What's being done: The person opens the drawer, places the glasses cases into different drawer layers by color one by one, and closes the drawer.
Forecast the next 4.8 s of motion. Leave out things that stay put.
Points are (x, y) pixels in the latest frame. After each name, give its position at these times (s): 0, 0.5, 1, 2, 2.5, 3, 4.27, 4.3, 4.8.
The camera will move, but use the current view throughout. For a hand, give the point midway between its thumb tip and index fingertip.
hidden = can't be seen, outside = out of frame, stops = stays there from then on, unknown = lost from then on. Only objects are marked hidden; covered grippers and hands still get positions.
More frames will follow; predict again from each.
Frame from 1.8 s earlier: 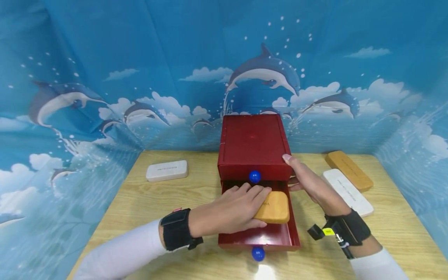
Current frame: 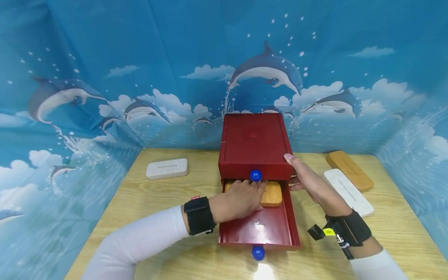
left hand: (264, 196) (263, 196) (266, 198) (254, 150) (232, 136) (236, 141) stops
right hand: (282, 159) (281, 159) (282, 159) (282, 158) (282, 158) (282, 158) (295, 153) (296, 153) (314, 149)

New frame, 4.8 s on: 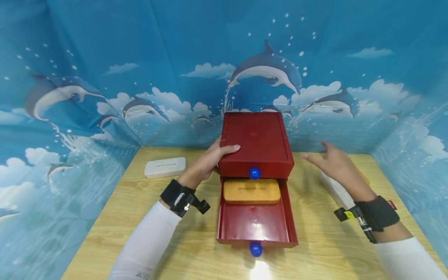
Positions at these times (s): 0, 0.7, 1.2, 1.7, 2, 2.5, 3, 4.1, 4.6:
yellow-brown glasses case: (354, 171) (354, 171) (354, 171) (344, 167) (345, 167) (344, 167) (345, 165) (336, 158) (330, 165)
right hand: (313, 148) (330, 145) (330, 157) (334, 161) (335, 162) (338, 160) (335, 167) (327, 153) (320, 159)

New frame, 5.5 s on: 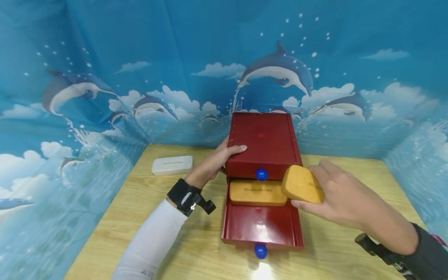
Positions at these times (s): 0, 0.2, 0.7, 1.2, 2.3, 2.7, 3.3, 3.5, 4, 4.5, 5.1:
yellow-brown glasses case: (318, 189) (300, 194) (272, 201) (263, 208) (262, 222) stops
right hand: (301, 191) (285, 196) (259, 205) (248, 211) (248, 229) (249, 230) (247, 228) (248, 228) (247, 221) (236, 244) (251, 259)

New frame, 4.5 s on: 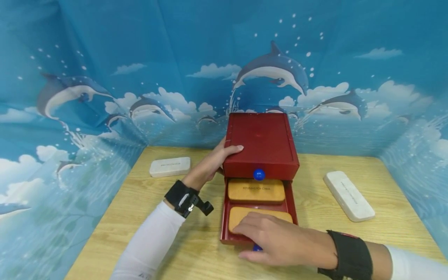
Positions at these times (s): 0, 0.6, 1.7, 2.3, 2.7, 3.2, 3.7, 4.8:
red drawer with blue knob: (260, 217) (260, 217) (260, 217) (259, 217) (259, 216) (259, 214) (259, 206) (260, 198)
right hand: (234, 244) (249, 259) (259, 270) (250, 257) (250, 258) (249, 256) (249, 246) (249, 232)

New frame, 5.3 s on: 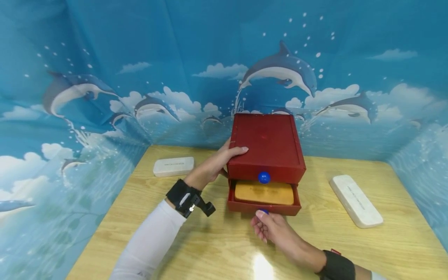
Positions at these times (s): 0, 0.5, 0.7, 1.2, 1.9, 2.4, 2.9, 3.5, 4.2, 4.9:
red drawer with blue knob: hidden hidden (261, 196) (261, 196) (261, 196) (261, 196) (261, 197) (260, 199) (260, 202) (261, 208)
right hand: (254, 218) (252, 204) (252, 199) (252, 194) (254, 199) (261, 207) (260, 209) (258, 214) (258, 227) (260, 240)

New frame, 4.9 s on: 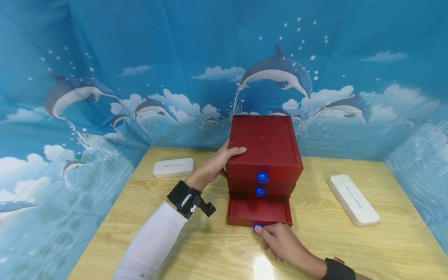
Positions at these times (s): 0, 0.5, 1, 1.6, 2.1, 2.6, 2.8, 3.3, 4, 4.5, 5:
red drawer with blue knob: (259, 207) (260, 214) (259, 218) (258, 222) stops
right hand: (259, 238) (260, 251) (258, 257) (257, 263) (258, 265) (258, 279) (259, 267) (275, 239) (310, 194) (333, 181) (343, 190)

